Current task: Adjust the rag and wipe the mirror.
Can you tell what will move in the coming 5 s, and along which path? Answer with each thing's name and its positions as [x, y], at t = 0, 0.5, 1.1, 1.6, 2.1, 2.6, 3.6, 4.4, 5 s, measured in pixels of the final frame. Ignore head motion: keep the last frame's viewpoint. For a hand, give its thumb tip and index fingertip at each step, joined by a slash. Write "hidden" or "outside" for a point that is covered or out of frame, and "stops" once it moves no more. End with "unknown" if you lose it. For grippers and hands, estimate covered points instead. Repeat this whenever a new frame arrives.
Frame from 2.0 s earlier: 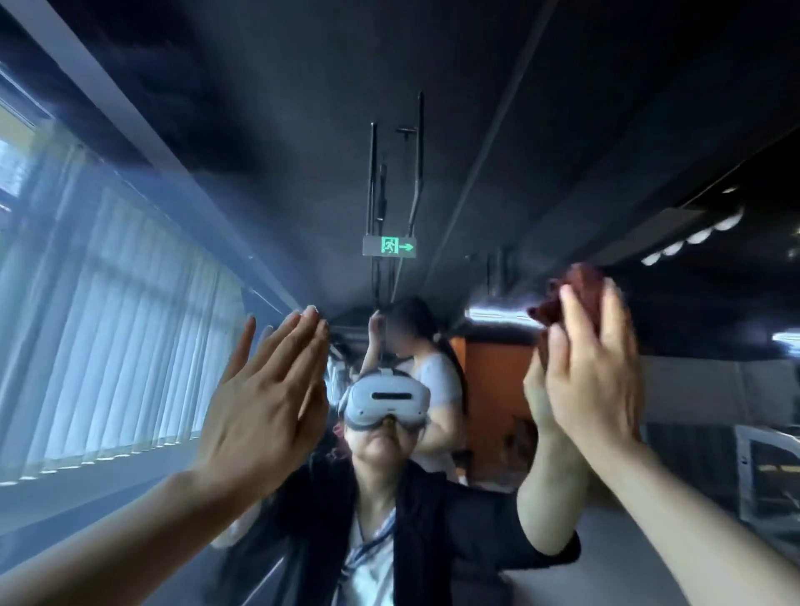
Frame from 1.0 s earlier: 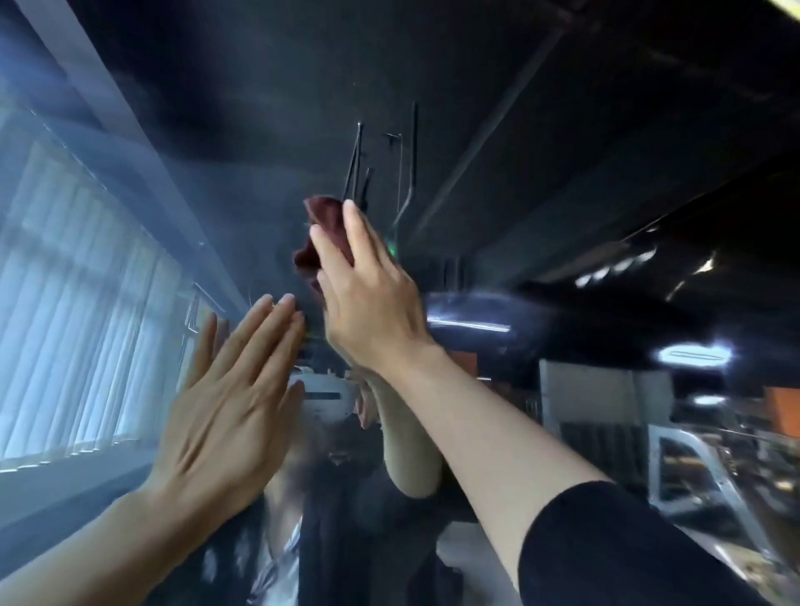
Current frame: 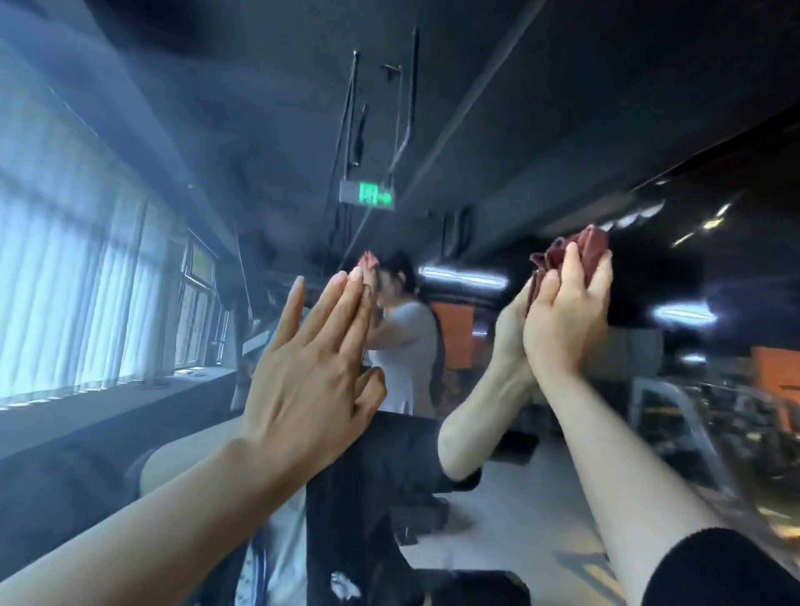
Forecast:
dark red rag: [575, 257] [498, 267] [370, 305] [431, 429] [468, 417] [480, 439] [456, 485] [416, 504] outside
left hand: [369, 363]/[358, 286] [278, 430]/[275, 362] [227, 507]/[232, 427] [316, 596]/[314, 500] outside/[316, 542] outside/[315, 544] outside/[318, 545] outside outside
right hand: [554, 273]/[569, 242] [481, 293]/[488, 257] [363, 341]/[363, 295] [423, 469]/[421, 418] [458, 452]/[458, 409] [469, 481]/[469, 436] [463, 518]/[452, 470] [400, 558]/[405, 504] outside

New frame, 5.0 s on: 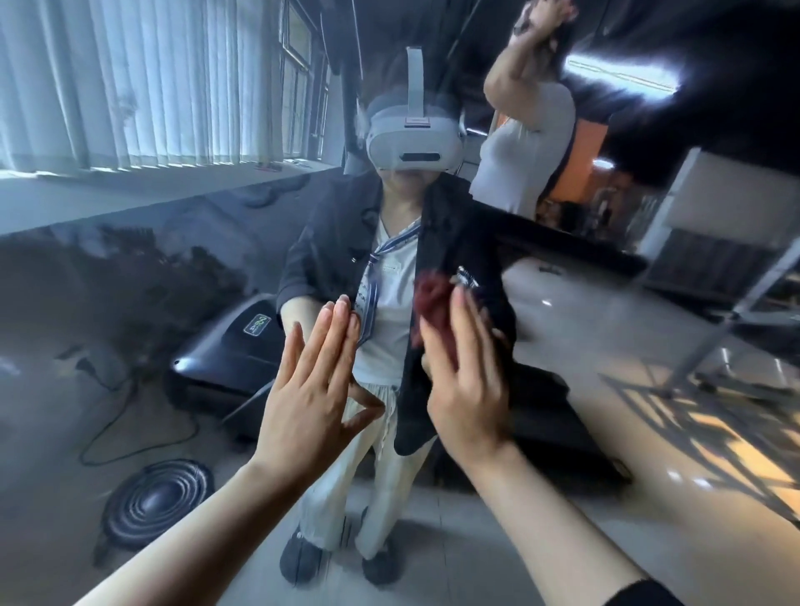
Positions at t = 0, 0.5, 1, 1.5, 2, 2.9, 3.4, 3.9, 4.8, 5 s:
dark red rag: [436, 306] [423, 319] [440, 307] [421, 338] [451, 254] [540, 422] [419, 417] [380, 422] [304, 315] [401, 273]
left hand: [379, 394]/[347, 310] [379, 393]/[346, 310] [380, 394]/[349, 310] [382, 393]/[346, 311] [379, 398]/[348, 311] [357, 474]/[354, 390] [330, 491]/[346, 392] [323, 479]/[346, 389] [268, 308]/[261, 239] [268, 313]/[260, 239]
right hand: [443, 331]/[434, 308] [432, 340]/[427, 319] [445, 337]/[441, 319] [428, 369]/[418, 349] [444, 299]/[445, 258] [537, 444]/[531, 418] [419, 442]/[409, 415] [375, 445]/[355, 422] [300, 340]/[293, 305] [375, 299]/[393, 261]

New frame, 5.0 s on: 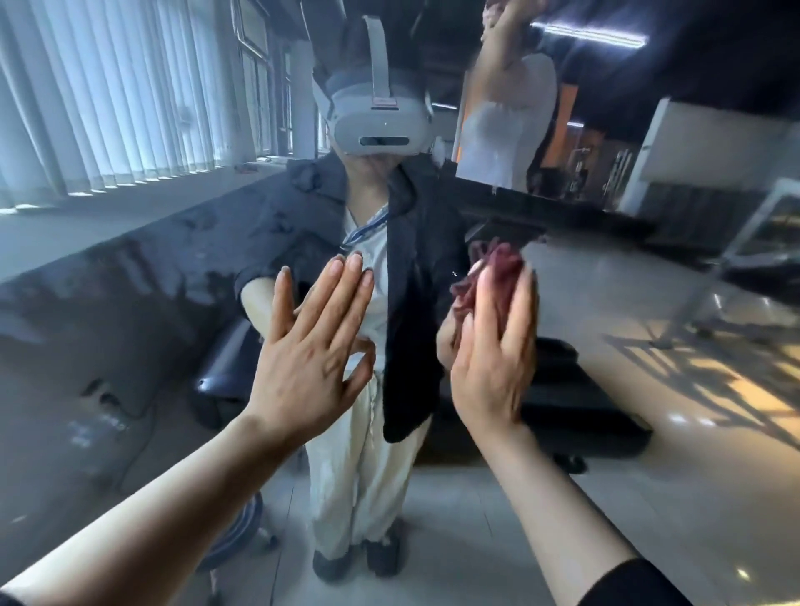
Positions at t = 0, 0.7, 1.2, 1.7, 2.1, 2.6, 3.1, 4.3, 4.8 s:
dark red rag: [495, 280] [443, 315] [494, 305] [386, 195] [425, 168] [411, 211] [388, 194] [406, 81] outside
left hand: [366, 334]/[359, 265] [364, 344]/[361, 267] [361, 317]/[369, 230] [327, 129]/[317, 19] [333, 146]/[320, 48] [332, 153]/[320, 57] [326, 153]/[319, 57] [330, 74]/outside outside
right hand: [471, 307]/[485, 269] [457, 351]/[441, 315] [490, 338]/[493, 295] [409, 232]/[382, 190] [424, 210]/[414, 169] [423, 247]/[408, 206] [402, 227]/[387, 185] [433, 123]/[402, 75] outside

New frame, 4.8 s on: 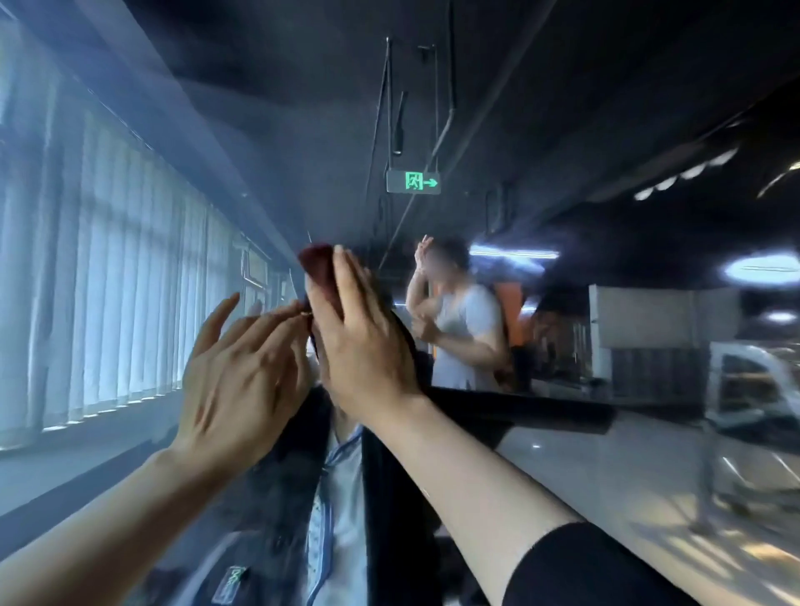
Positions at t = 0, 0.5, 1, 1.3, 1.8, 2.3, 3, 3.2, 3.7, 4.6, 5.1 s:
dark red rag: [325, 276] [602, 219] [366, 178] [618, 186] [276, 95] [22, 179] [288, 238] [135, 381] outside [368, 286] [356, 226]
left hand: [292, 338]/[295, 320] [326, 285]/[322, 239] [324, 236]/[311, 190] [345, 224]/[337, 181] [201, 207]/[191, 167] [52, 294]/[18, 241] [115, 301]/[66, 234] [88, 402]/[88, 354] outside [148, 417]/[137, 373] [192, 338]/[153, 260]
right hand: [322, 312]/[318, 270] [571, 224]/[595, 208] [373, 210]/[363, 181] [598, 191]/[621, 177] [263, 132]/[275, 109] [28, 219]/[39, 194] [280, 275]/[290, 230] [160, 420]/[130, 376] outside/[130, 578] [334, 327]/[362, 263] [323, 262]/[333, 215]

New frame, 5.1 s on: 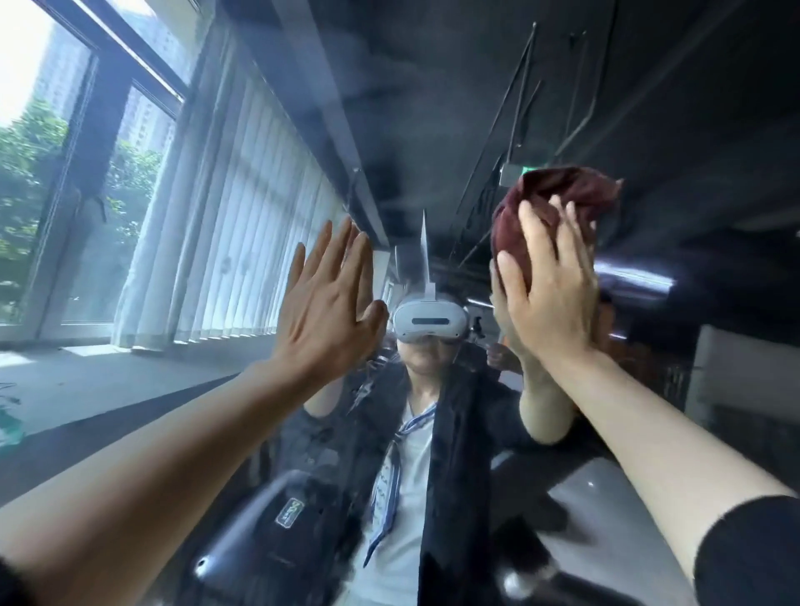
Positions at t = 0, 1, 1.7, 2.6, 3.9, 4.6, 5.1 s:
dark red rag: [548, 219] [313, 284] [418, 267] [429, 516] [503, 392] [778, 367] [659, 213]
left hand: [385, 295]/[362, 221] [273, 322]/[259, 285] [301, 484]/[286, 402] outside/[326, 505] [445, 399]/[440, 332] [517, 358]/[521, 293] [492, 316]/[480, 255]
right hand: [506, 249]/[523, 205] [309, 327]/[299, 287] [399, 296]/[401, 250] [452, 537]/[414, 512] [486, 427]/[479, 382] [737, 367]/[763, 339] [624, 222]/[648, 187]

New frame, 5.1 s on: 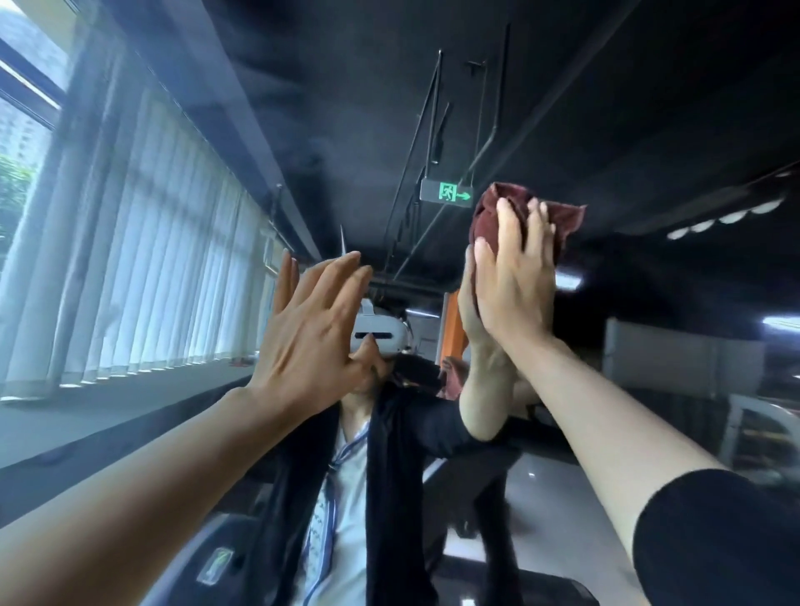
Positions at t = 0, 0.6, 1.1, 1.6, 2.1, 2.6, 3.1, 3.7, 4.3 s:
dark red rag: [520, 225] [201, 220] [405, 166] [242, 141] [225, 48] [258, 87] [258, 141] [272, 249] [263, 437]
left hand: [371, 335]/[359, 272] [168, 371]/[146, 309] [214, 306]/[196, 216] [172, 209]/[158, 163] [121, 199]/[101, 128] [139, 261]/[112, 185] [153, 402]/[75, 320] [168, 521]/[94, 438] outside/[95, 577]
right hand: [490, 234]/[510, 201] [170, 272]/[174, 220] [373, 177]/[397, 142] [234, 170]/[228, 127] [188, 61]/[201, 14] [219, 107]/[222, 61] [239, 177]/[232, 138] [251, 290]/[242, 245] [243, 480]/[227, 434]

